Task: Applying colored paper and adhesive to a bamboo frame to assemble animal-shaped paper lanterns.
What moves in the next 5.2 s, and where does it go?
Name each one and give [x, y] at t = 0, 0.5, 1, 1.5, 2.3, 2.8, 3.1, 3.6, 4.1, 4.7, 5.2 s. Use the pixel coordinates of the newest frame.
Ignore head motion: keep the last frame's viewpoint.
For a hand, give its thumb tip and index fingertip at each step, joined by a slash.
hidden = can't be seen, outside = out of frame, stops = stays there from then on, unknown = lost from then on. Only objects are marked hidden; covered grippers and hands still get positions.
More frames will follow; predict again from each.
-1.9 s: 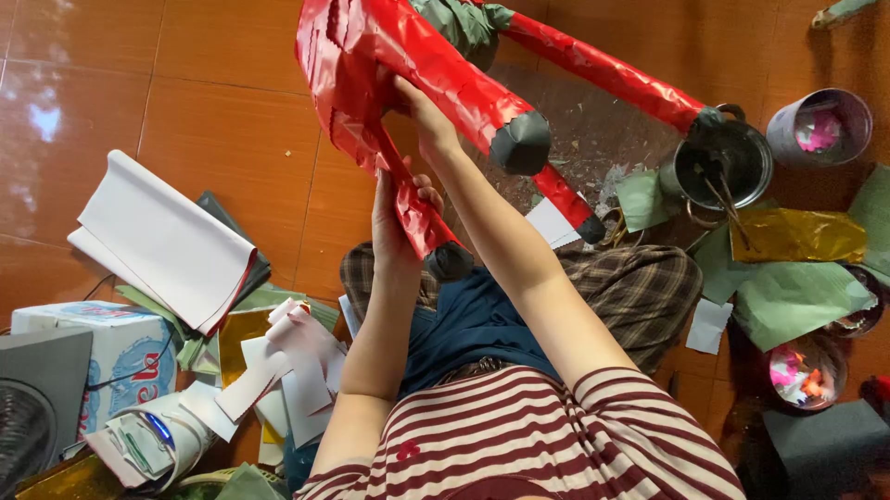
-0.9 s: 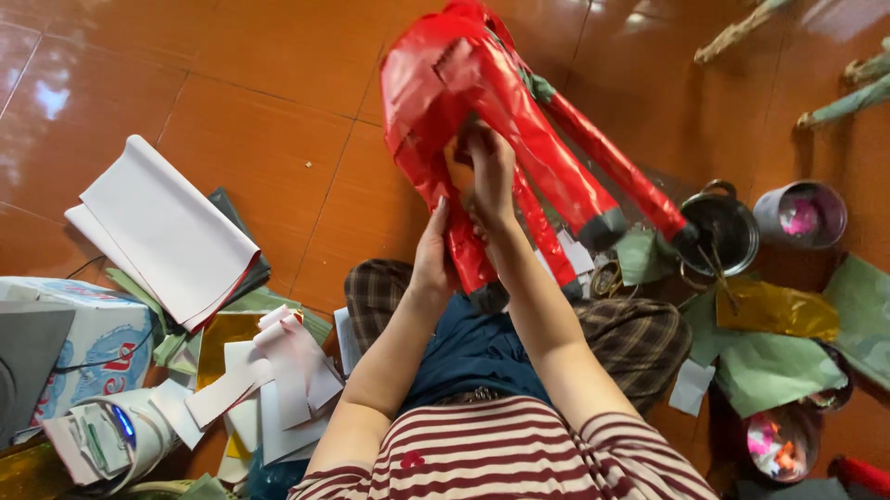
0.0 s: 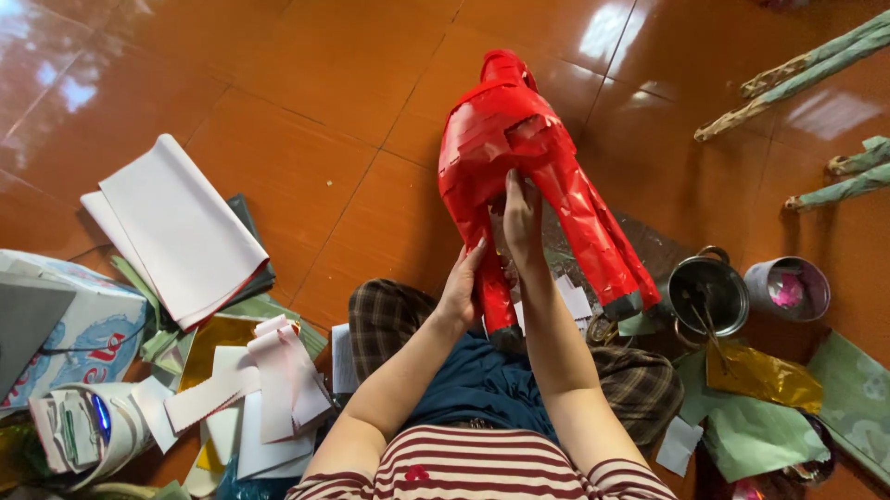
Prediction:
red paper-covered horse figure: [501, 132] [498, 133] [525, 141] [538, 147] [530, 145] [535, 150] [531, 150] [517, 136] [459, 117] [474, 129] [498, 129]
left hand: [482, 241]/[488, 235] [477, 242]/[484, 237] [484, 240]/[488, 231] [491, 248]/[484, 231] [490, 246]/[484, 235] [492, 248]/[485, 231] [493, 249]/[487, 232] [478, 238]/[479, 231] [443, 225]/[459, 230] [452, 241]/[470, 236] [476, 176]/[486, 140]
right hand: [514, 170]/[497, 176] [504, 194]/[508, 184] [515, 193]/[516, 182] [617, 205]/[617, 191] [575, 152]/[570, 127] [554, 178]/[560, 151] [565, 180]/[563, 152] [518, 254]/[518, 232] [479, 150]/[475, 141] [493, 325]/[500, 273] [515, 324]/[520, 276]

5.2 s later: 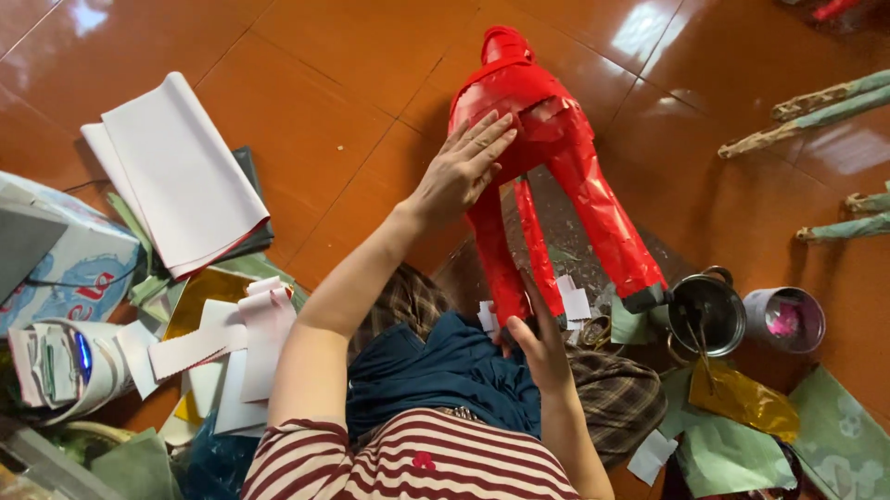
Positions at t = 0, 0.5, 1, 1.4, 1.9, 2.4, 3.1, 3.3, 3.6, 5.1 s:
red paper-covered horse figure: [523, 118] [529, 119] [528, 124] [529, 127] [525, 128] [528, 128] [521, 86] [474, 73] [474, 88] [403, 111]
left hand: [494, 164]/[510, 129] [514, 153]/[521, 123] [492, 140]/[519, 119] [507, 149]/[532, 122] [490, 151]/[528, 115] [464, 126]/[469, 71] [536, 221]/[556, 234] [500, 204]/[515, 216] [347, 150]/[298, 128] [337, 175]/[328, 141]
right hand: [513, 319]/[524, 272] [508, 324]/[521, 277] [516, 325]/[526, 280] [524, 326]/[531, 282] [538, 325]/[549, 277] [556, 323]/[560, 279] [550, 299]/[549, 251] [543, 295]/[536, 242] [537, 216]/[540, 176] [498, 316]/[497, 310]

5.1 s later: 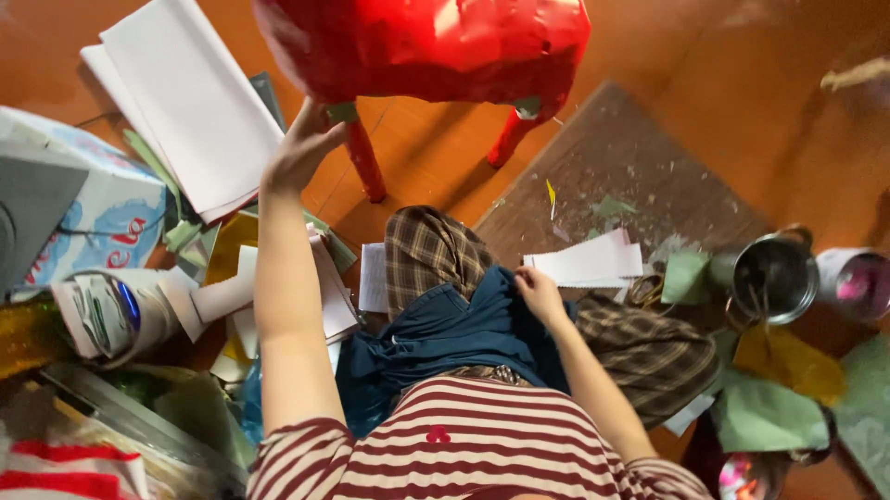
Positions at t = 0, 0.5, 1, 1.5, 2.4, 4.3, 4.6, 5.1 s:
red paper-covered horse figure: [424, 42] [426, 36] outside outside outside stops
bamboo horse frame with green paper: [858, 74] [858, 74] [858, 74] [858, 74] [858, 74] hidden outside outside
left hand: [345, 122]/[335, 79] [354, 103]/[356, 78] [294, 13]/[285, 1] outside [290, 13]/[234, 5] [544, 277]/[534, 272] [552, 277]/[542, 272] [552, 244]/[544, 244]
right hand: [515, 277]/[515, 271] [500, 285]/[502, 276] [495, 255]/[503, 257] [504, 273]/[514, 272] [495, 275]/[504, 270] unknown

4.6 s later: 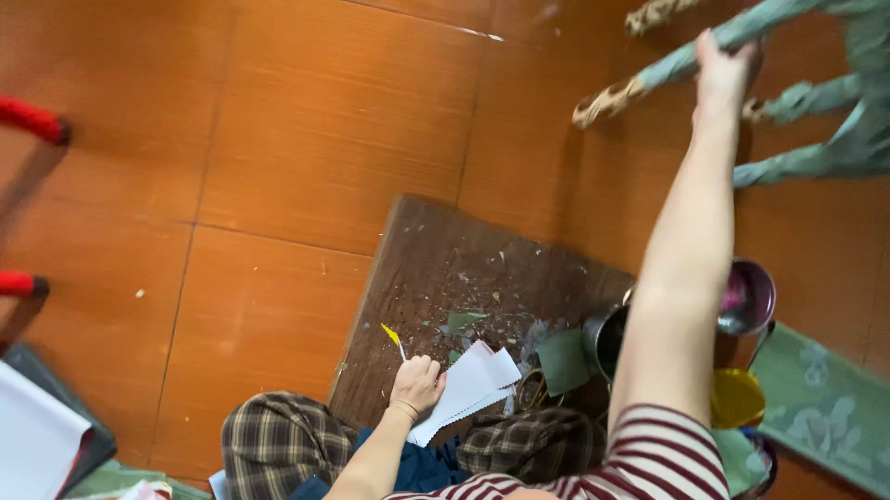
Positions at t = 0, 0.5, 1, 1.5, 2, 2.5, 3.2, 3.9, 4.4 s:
bamboo horse frame with green paper: [862, 83] [609, 120] [483, 235] [477, 237] [479, 176] [519, 181] [496, 97] [373, 185] [373, 185]
left hand: [446, 373]/[435, 373] [435, 339]/[430, 340] [345, 322]/[333, 296] [353, 313]/[330, 292] [352, 304]/[342, 284] [357, 301]/[339, 277] [306, 302]/[267, 291] [418, 386]/[412, 364] [378, 319]/[381, 310]
right hand: [705, 33]/[739, 18] [431, 243]/[442, 230] [329, 342]/[343, 305] [473, 336]/[486, 320] [466, 309]/[484, 295] [470, 302]/[499, 286] [442, 327]/[448, 313] [444, 345]/[438, 338] [449, 355]/[446, 361]

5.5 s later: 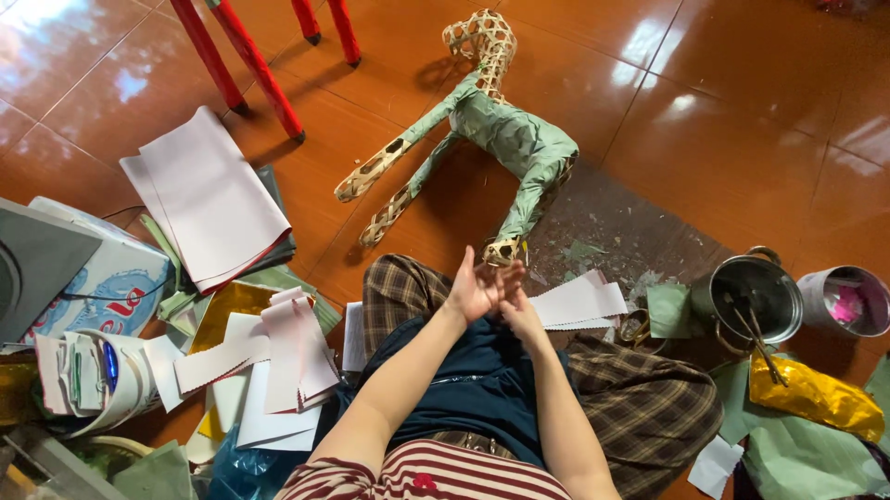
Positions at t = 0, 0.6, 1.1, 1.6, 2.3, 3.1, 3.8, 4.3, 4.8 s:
black paper sheet: outside outside outside outside outside [540, 317] [553, 311] [557, 297] [525, 249]
left hand: [467, 247]/[515, 261] [535, 347]/[540, 351] [531, 335]/[535, 337] [518, 329]/[523, 331] [524, 320]/[530, 325] [513, 302]/[514, 294] [521, 301]/[528, 299] [523, 295]/[530, 296] [500, 264]/[521, 266]
right hand: [502, 303]/[506, 282] outside outside outside outside [582, 326]/[583, 317] [575, 336]/[580, 315] [579, 322]/[582, 301] [541, 310]/[547, 288]

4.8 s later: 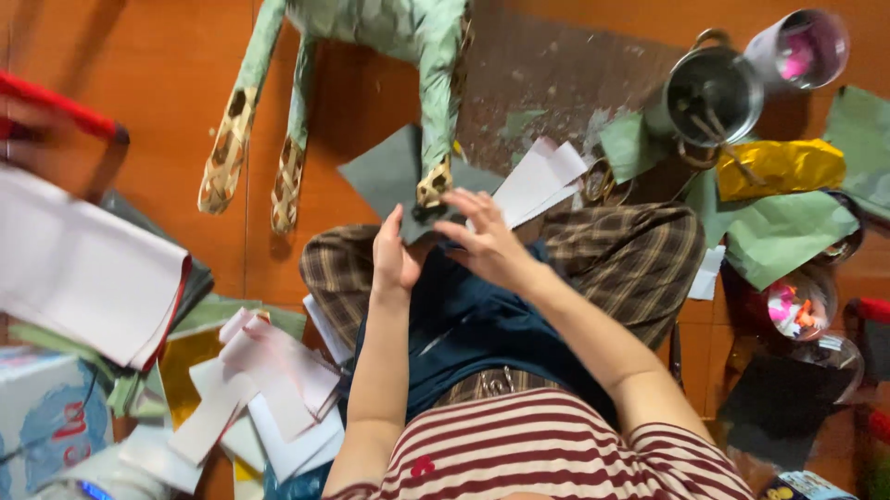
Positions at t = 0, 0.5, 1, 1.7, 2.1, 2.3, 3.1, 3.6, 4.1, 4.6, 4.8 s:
bamboo horse frame with green paper: [364, 21] [364, 21] [364, 21] [364, 21] [364, 21] [364, 21] [380, 60] [403, 140] [410, 123] [365, 116] [331, 166]
black paper sheet: [410, 181] [421, 200] [422, 213] [446, 226] [455, 231] [460, 226] [447, 227] [439, 245] [439, 242] [407, 212] [429, 194]
left hand: [395, 206]/[420, 196] [431, 210]/[401, 192] [422, 204]/[403, 194] [438, 199]/[398, 181] [457, 200]/[435, 176] [461, 197]/[444, 177] [459, 199]/[455, 189] [426, 198]/[456, 194] [436, 201]/[458, 206] [380, 168]/[420, 179] [342, 176]/[357, 166]
right hand: [452, 245]/[444, 223] [448, 190]/[450, 187] [442, 202]/[450, 201] [442, 199]/[448, 201] [451, 196]/[449, 200] [491, 220]/[485, 219] [466, 199]/[449, 195] [433, 186]/[465, 152] [418, 150]/[464, 114] [542, 230]/[542, 223] [540, 226]/[540, 213]

